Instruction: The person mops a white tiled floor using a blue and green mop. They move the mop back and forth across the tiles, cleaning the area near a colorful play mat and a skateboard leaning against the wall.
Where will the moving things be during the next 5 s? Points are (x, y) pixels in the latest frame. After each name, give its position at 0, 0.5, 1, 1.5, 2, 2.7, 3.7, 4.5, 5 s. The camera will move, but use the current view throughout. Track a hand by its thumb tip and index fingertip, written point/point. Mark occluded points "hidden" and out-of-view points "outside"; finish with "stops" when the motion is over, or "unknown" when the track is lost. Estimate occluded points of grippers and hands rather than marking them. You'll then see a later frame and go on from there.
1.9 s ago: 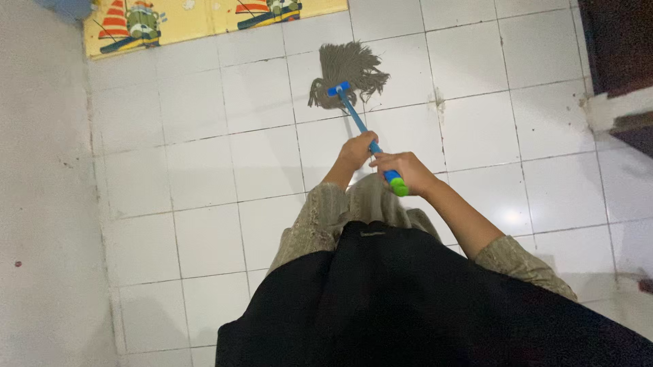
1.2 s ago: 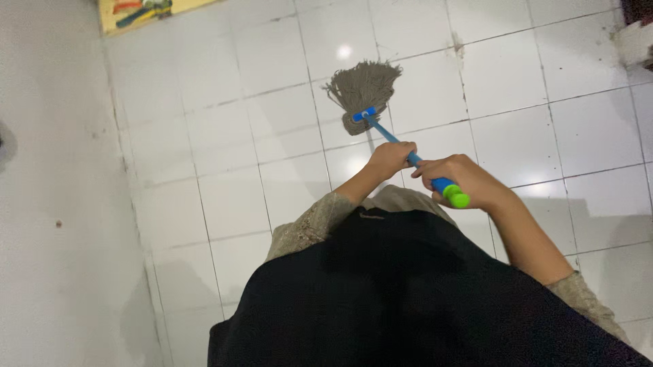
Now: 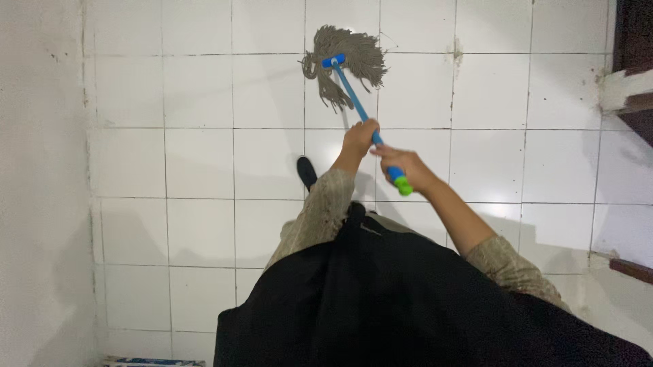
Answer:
blue and green string mop: (343, 79) (349, 53) (351, 27) (337, 53) (335, 76) (330, 103) (338, 59) (351, 41) (335, 8)
left hand: (372, 137)/(375, 132) (374, 108)/(376, 105) (366, 93)/(367, 88) (361, 109)/(365, 97) (366, 133)/(362, 127) (370, 138)/(360, 137) (374, 107)/(374, 105) (385, 104)/(388, 99) (363, 56)/(358, 53)
right hand: (385, 178)/(390, 176) (381, 145)/(385, 141) (377, 129)/(374, 124) (367, 136)/(372, 136) (354, 169)/(355, 162) (361, 164)/(359, 161) (382, 136)/(378, 129) (393, 138)/(394, 132) (355, 83)/(356, 75)

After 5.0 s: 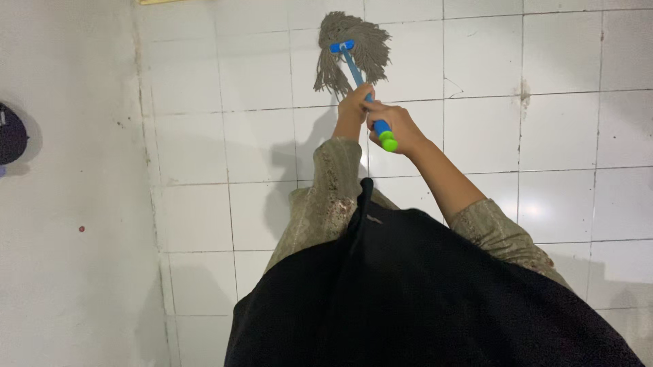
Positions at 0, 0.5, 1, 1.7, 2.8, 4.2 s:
blue and green string mop: (350, 61) (318, 95) (306, 125) (315, 164) (323, 93) (319, 113)
left hand: (376, 100)/(371, 97) (333, 147)/(333, 137) (325, 177)/(323, 169) (353, 207)/(343, 205) (351, 158)/(343, 158) (351, 160)/(340, 158)
right hand: (373, 137)/(374, 130) (325, 188)/(327, 177) (311, 233)/(310, 222) (355, 259)/(353, 250) (342, 203)/(340, 199) (347, 205)/(344, 195)

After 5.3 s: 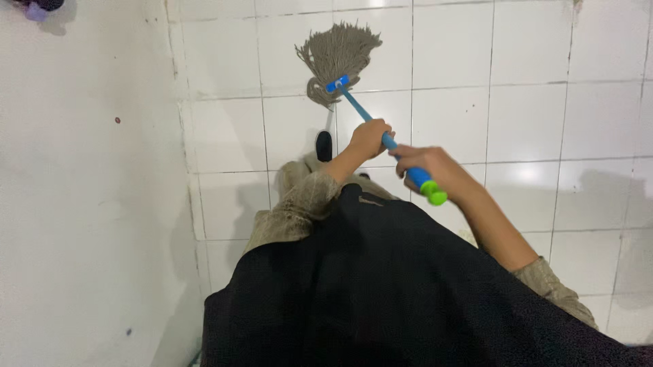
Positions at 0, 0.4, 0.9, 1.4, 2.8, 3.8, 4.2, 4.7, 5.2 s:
blue and green string mop: (348, 96) (366, 69) (384, 51) (385, 35) (329, 94) (339, 145) (348, 143) (336, 97) (320, 44)
left hand: (393, 136)/(386, 136) (411, 124)/(408, 123) (410, 115)/(404, 115) (403, 88)/(408, 87) (370, 157)/(368, 150) (396, 190)/(373, 188) (384, 179)/(380, 182) (369, 133)/(369, 137) (343, 90)/(344, 94)
right hand: (407, 183)/(401, 179) (433, 172)/(432, 168) (420, 166)/(416, 160) (410, 148)/(407, 144) (372, 199)/(370, 198) (376, 255)/(376, 249) (370, 240)/(387, 249) (356, 204)/(365, 210) (328, 149)/(341, 156)

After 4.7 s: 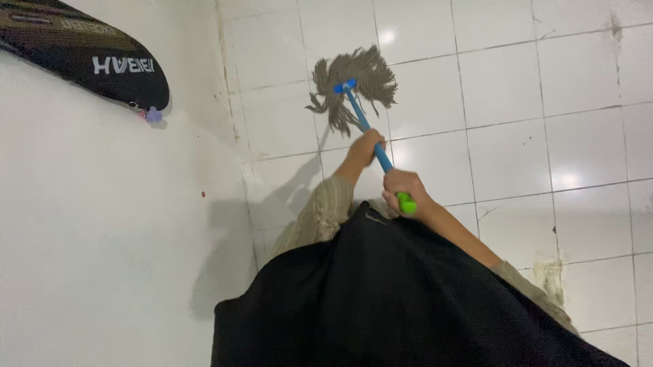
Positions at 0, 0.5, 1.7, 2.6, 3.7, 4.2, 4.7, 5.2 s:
blue and green string mop: (353, 101) (336, 56) (341, 38) (361, 129) (366, 128) (342, 97) (339, 75) (335, 60)
left hand: (381, 136)/(382, 139) (354, 99)/(355, 103) (366, 86)/(362, 87) (397, 159)/(391, 161) (393, 173)/(396, 173) (366, 132)/(365, 133) (363, 111)/(361, 109) (349, 97)/(351, 99)
right hand: (384, 191)/(394, 196) (355, 143)/(367, 148) (356, 112)/(368, 119) (395, 196)/(415, 200) (394, 224)/(404, 231) (368, 181)/(375, 186) (361, 156)/(372, 154) (341, 166)/(348, 163)

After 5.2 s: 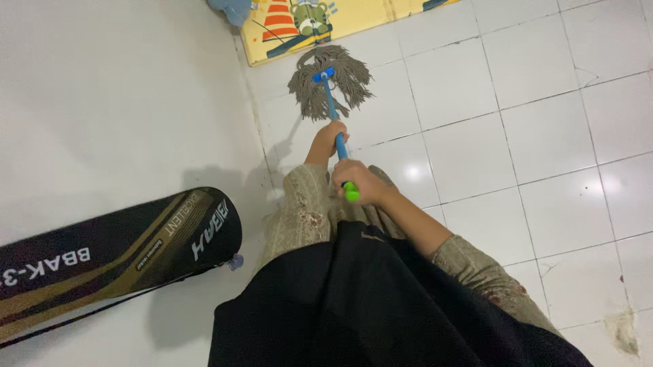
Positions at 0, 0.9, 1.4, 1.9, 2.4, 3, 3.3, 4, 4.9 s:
blue and green string mop: (328, 90) (331, 137) (341, 150) (356, 182) (356, 156) (348, 93) (339, 79) (347, 67) (349, 128)
left hand: (341, 122)/(344, 124) (360, 161)/(360, 165) (370, 178)/(367, 183) (388, 204)/(381, 207) (395, 193)/(393, 198) (371, 122)/(372, 125) (366, 112)/(362, 112) (381, 116)/(371, 115) (390, 163)/(377, 168)
right hand: (341, 191)/(348, 188) (375, 229)/(388, 230) (371, 244)/(380, 244) (383, 255)/(403, 259) (398, 261)/(414, 265) (394, 166)/(403, 170) (386, 152)/(394, 154) (393, 139)/(397, 139) (403, 209)/(413, 212)

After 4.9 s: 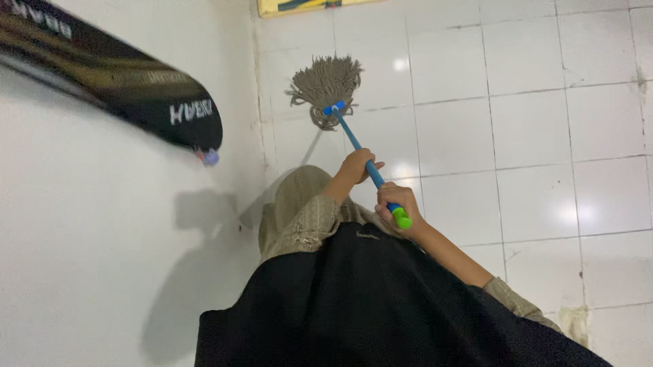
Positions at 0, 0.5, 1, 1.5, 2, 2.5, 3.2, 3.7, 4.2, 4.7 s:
blue and green string mop: (343, 123) (341, 165) (340, 161) (356, 127) (361, 96) (366, 73) (365, 72) (324, 139) (302, 185) (336, 185)
left hand: (381, 165)/(366, 167) (371, 191)/(357, 192) (364, 203)/(360, 207) (379, 164)/(375, 168) (378, 128)/(376, 134) (378, 109)/(378, 114) (383, 123)/(380, 121) (359, 177)/(349, 177) (349, 203)/(339, 202) (361, 199)/(359, 190)
right hand: (378, 209)/(387, 213) (342, 242)/(358, 244) (343, 254)/(354, 256) (367, 220)/(377, 223) (383, 172)/(391, 174) (392, 151)/(400, 152) (382, 158)/(390, 159) (350, 225)/(359, 224) (319, 304)/(341, 301) (341, 284)/(359, 287)

